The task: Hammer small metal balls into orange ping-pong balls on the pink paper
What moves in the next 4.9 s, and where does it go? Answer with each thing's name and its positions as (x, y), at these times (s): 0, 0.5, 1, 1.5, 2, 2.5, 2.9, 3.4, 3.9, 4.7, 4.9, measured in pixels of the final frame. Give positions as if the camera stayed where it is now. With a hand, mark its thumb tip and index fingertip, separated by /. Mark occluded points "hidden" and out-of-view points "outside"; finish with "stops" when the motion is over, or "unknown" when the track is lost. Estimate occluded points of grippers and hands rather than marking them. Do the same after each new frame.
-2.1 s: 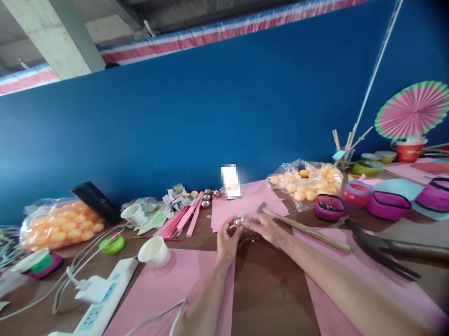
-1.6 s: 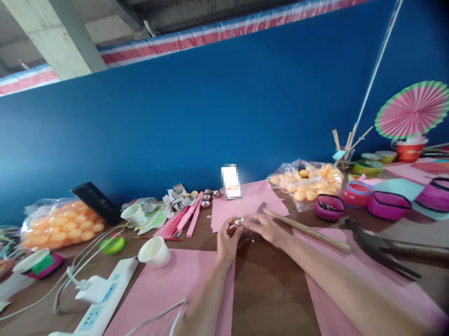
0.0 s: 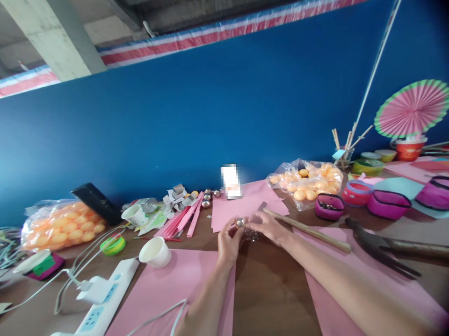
orange ping-pong ball with metal studs: (240, 223) (240, 223) (240, 222) (240, 224) (240, 224) (239, 224) (232, 221) stops
small hammer with light wooden handle: (303, 228) (303, 228) (303, 228) (303, 228) (303, 228) (303, 228) (303, 228) (301, 223) (275, 217) (275, 221) (276, 221)
left hand: (244, 228)/(238, 216) (245, 228)/(239, 216) (244, 227)/(239, 215) (242, 225)/(239, 215) (242, 225)/(238, 214) (242, 225)/(241, 218) (231, 221)/(228, 213) stops
right hand: (247, 225)/(251, 222) (246, 225)/(250, 221) (247, 222)/(246, 219) (245, 224)/(245, 220) (246, 223)/(242, 217) (245, 223)/(241, 219) (258, 215)/(258, 211) (274, 210)/(274, 210) (254, 213)/(251, 212) stops

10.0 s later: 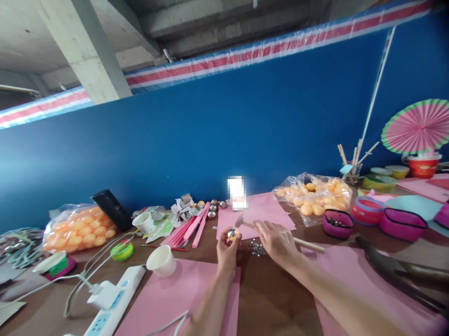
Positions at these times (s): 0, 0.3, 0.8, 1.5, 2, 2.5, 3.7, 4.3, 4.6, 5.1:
small hammer with light wooden handle: (280, 235) (279, 237) (279, 238) (279, 237) (280, 237) (280, 237) (292, 231) (304, 232) stops
right hand: (258, 229)/(256, 224) (257, 230)/(254, 226) (258, 230)/(255, 227) (258, 229)/(255, 226) (258, 229)/(255, 225) (258, 229)/(255, 226) (267, 223)/(266, 221) (270, 223)/(265, 221) (258, 236)/(253, 239) (259, 238)/(257, 244)

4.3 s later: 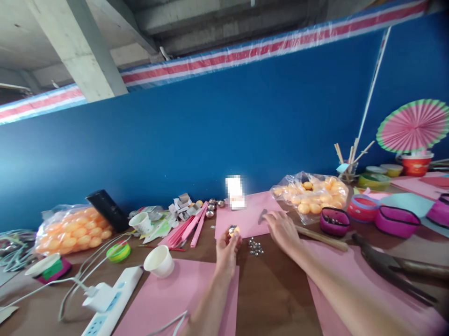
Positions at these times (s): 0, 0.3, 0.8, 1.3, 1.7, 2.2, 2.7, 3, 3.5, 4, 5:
right hand: (268, 222)/(263, 220) (256, 235)/(251, 238) (257, 237)/(255, 243) (255, 235)/(255, 238) (254, 233)/(252, 234) (251, 232)/(249, 235) (250, 232)/(247, 232) stops

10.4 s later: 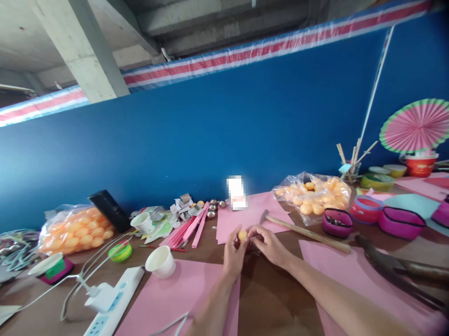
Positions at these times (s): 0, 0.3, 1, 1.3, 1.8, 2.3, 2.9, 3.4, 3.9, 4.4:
left hand: (247, 238)/(242, 226) (245, 236)/(241, 227) (245, 237)/(243, 229) (243, 235)/(241, 225) (243, 235)/(239, 226) (242, 235)/(236, 225) (239, 234)/(237, 226) stops

